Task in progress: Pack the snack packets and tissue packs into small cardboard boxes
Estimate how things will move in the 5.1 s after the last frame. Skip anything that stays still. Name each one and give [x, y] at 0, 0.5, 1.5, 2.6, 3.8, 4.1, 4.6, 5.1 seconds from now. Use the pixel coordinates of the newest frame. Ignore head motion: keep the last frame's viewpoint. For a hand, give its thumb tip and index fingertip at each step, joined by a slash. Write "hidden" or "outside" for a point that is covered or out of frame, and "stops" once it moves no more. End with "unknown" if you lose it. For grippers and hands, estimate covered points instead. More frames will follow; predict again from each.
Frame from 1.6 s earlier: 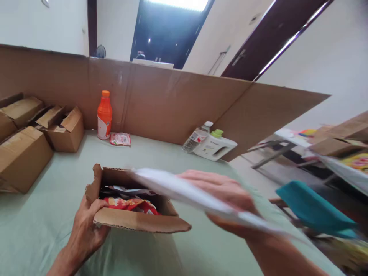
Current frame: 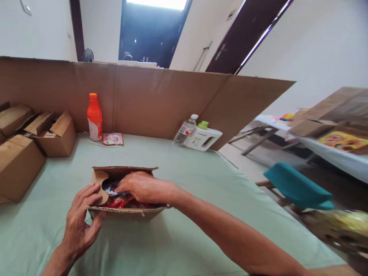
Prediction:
small cardboard box: [128, 196] [126, 193] [106, 189] [45, 167] stops
white snack pouch: [113, 189] [131, 178] stops
left hand: [99, 207]/[103, 197] [103, 195]/[93, 172] [91, 224]/[92, 202] [83, 218]/[77, 201] [93, 271]/[94, 253] [91, 274]/[94, 255] outside/[96, 257] outside/[97, 259]
right hand: [126, 192]/[116, 199] [160, 179]/[147, 165] [128, 187]/[114, 179] [82, 204]/[78, 196] [94, 243]/[92, 225] [96, 243]/[93, 226] [97, 243]/[94, 226] [99, 243]/[96, 227]

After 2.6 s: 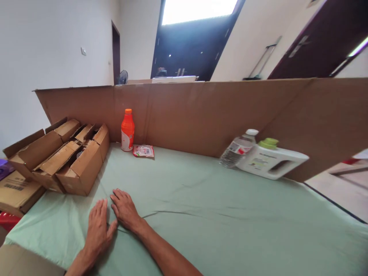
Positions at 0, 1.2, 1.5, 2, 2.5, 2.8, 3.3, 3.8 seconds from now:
small cardboard box: [87, 165] [87, 165] [87, 165] [87, 165] [87, 165] [87, 165] [90, 166] [110, 205]
left hand: [113, 219]/[109, 201] [119, 274]/[121, 256] outside/[121, 258] outside/[123, 261] outside/[124, 263] [102, 252]/[103, 238] [80, 171]/[78, 169] [81, 223]/[85, 225]
right hand: [112, 205]/[109, 197] [122, 247]/[120, 229] [123, 248]/[121, 230] [124, 249]/[122, 231] [125, 250]/[123, 232] [126, 251]/[123, 234] [129, 255]/[122, 235] [175, 241]/[162, 230]

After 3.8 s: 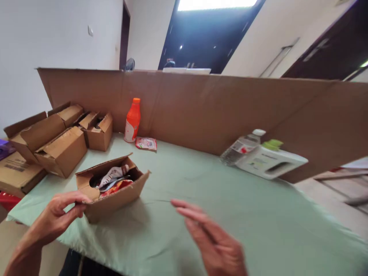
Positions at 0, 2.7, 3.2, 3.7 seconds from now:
small cardboard box: [112, 190] hidden [291, 180] [291, 180]
small cardboard box: [100, 133] [100, 133] [102, 131] [110, 159]
left hand: [87, 204]/[91, 205] [123, 201]/[125, 188] [105, 129]/[100, 125] [96, 162]/[93, 167]

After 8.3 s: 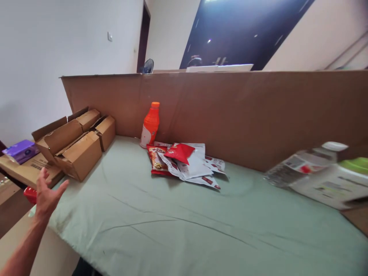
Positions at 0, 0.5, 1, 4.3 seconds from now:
long cardboard box: [81, 156] [85, 154] [160, 217] outside
small cardboard box: [105, 132] [105, 132] [105, 132] [135, 194]
left hand: [68, 179]/[45, 167] [78, 157]/[76, 159] [121, 225]/[127, 232] [104, 203]/[108, 204]

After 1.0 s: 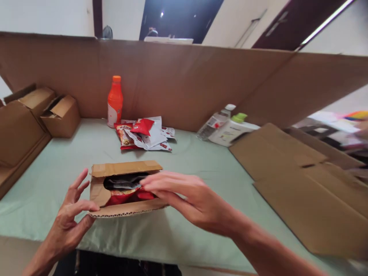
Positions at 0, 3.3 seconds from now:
long cardboard box: [127, 190] [246, 146]
small cardboard box: [62, 117] [102, 176]
left hand: [93, 210]/[100, 214] [72, 195]/[78, 195]
right hand: [159, 195]/[143, 193] [176, 187]/[162, 188]

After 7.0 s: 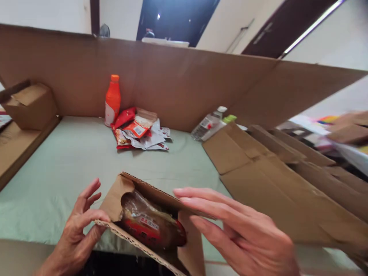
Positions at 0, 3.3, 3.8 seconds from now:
long cardboard box: [155, 226] [208, 148] [208, 148]
left hand: [102, 218]/[110, 223] [84, 172]/[83, 161] unknown
right hand: [192, 212]/[176, 204] [196, 173]/[198, 162] unknown

